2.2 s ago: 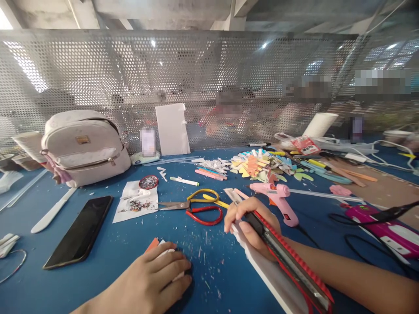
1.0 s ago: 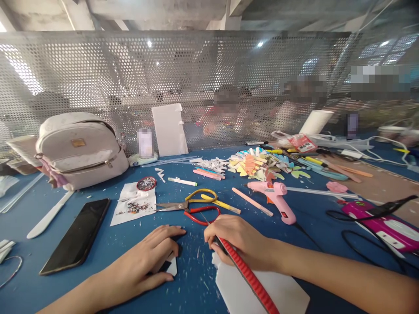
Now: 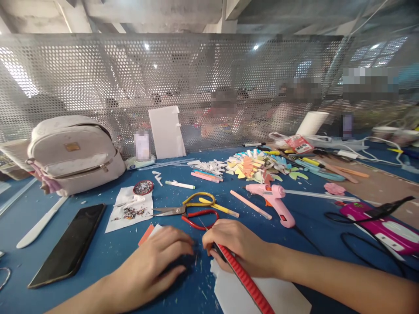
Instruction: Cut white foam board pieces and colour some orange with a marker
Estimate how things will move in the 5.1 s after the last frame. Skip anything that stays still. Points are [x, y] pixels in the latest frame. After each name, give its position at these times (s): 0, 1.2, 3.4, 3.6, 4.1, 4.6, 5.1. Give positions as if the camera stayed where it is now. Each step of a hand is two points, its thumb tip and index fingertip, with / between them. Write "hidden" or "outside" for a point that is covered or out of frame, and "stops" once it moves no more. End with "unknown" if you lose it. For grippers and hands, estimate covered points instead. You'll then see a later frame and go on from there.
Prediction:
red utility knife: [242, 277] [236, 269] [218, 123] [212, 124] [199, 128] [198, 144] [198, 161]
white foam board sheet with a notched corner: [262, 295] [251, 285] [224, 140] [220, 141] [209, 146] stops
left hand: [183, 264]/[196, 256] [202, 161]/[200, 156] [169, 282]/[181, 285] [168, 286]/[180, 286] [173, 289]/[183, 279] [168, 281]/[178, 279] [168, 283]/[178, 281]
right hand: [215, 249]/[209, 252] [215, 253]/[207, 251] [208, 120]/[208, 114] unknown

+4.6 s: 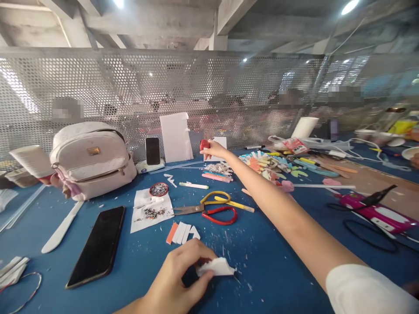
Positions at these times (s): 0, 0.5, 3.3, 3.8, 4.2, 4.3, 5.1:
red utility knife: [206, 148] [206, 163] [217, 139] [226, 134] [278, 207] [280, 213] [289, 241]
small white foam piece: [216, 267] [217, 268] [201, 159] [229, 264] [222, 274] [223, 273] [226, 266]
left hand: [208, 270]/[218, 266] [208, 271]/[218, 268] [206, 159]/[203, 155] [228, 268]/[235, 255] [230, 288]/[220, 266] [233, 291]/[218, 268] [218, 264]/[224, 264]

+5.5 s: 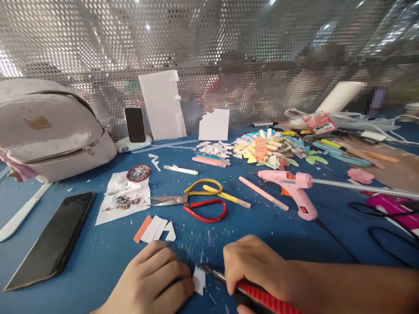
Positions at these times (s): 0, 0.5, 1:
red utility knife: [259, 297] [252, 296] [247, 294]

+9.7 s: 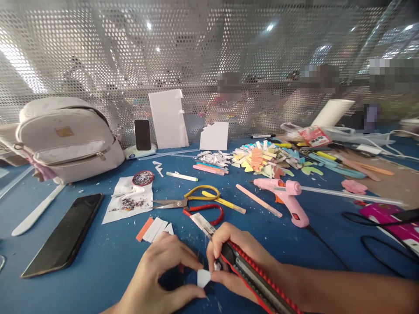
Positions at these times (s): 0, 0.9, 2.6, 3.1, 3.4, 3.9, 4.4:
red utility knife: [252, 275] [214, 149] [216, 284] [242, 276] [259, 271] [291, 262] [289, 253]
small white foam piece: [204, 278] [187, 279] hidden hidden hidden hidden hidden
left hand: [210, 293]/[202, 273] [186, 275]/[193, 273] unknown
right hand: [211, 282]/[216, 261] [203, 140]/[205, 135] [215, 290]/[228, 305] unknown

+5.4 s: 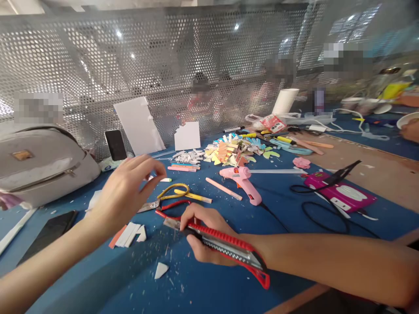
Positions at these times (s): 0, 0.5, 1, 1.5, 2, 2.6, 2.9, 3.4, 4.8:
red utility knife: [223, 245] [223, 257] [219, 268] [219, 272] [221, 275] [219, 274] [212, 254] [175, 184] [171, 172]
left hand: [163, 173]/[162, 179] [197, 150]/[196, 142] [161, 202]/[158, 200] [167, 201]/[165, 194] [168, 202]/[166, 193] [173, 173]/[173, 164] [142, 191]/[150, 187] [121, 246]/[128, 220] [118, 247]/[124, 220]
right hand: [189, 239]/[185, 230] [192, 256]/[184, 246] [191, 269]/[180, 260] [189, 269]/[178, 264] [192, 273]/[179, 267] [191, 269]/[178, 264] [185, 243]/[173, 238] [179, 188]/[172, 176] [192, 181]/[187, 180]

